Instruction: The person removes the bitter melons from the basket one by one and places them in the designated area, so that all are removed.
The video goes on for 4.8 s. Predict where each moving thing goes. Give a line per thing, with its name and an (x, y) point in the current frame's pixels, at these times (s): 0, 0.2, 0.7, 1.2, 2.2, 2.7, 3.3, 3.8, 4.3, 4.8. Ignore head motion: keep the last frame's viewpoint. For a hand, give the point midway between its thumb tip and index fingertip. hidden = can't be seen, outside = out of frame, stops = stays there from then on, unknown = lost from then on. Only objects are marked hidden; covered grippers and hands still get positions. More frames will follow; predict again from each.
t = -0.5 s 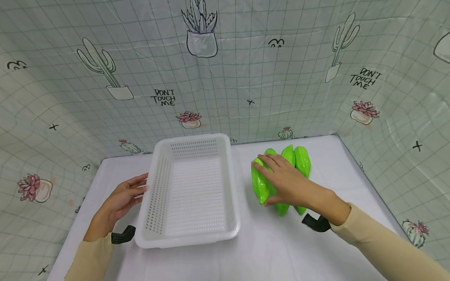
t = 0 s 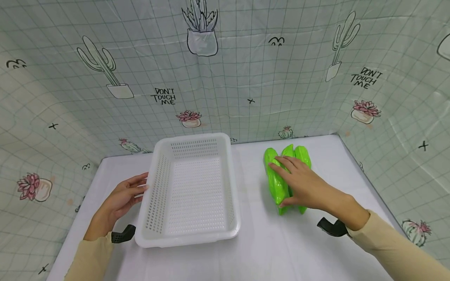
green bitter melon: (277, 183) (284, 185) (298, 186) (310, 189) (319, 198) (318, 197) (315, 195) stops
right hand: (276, 184) (281, 185) (295, 187) (307, 190) (316, 200) (315, 199) (312, 196) stops

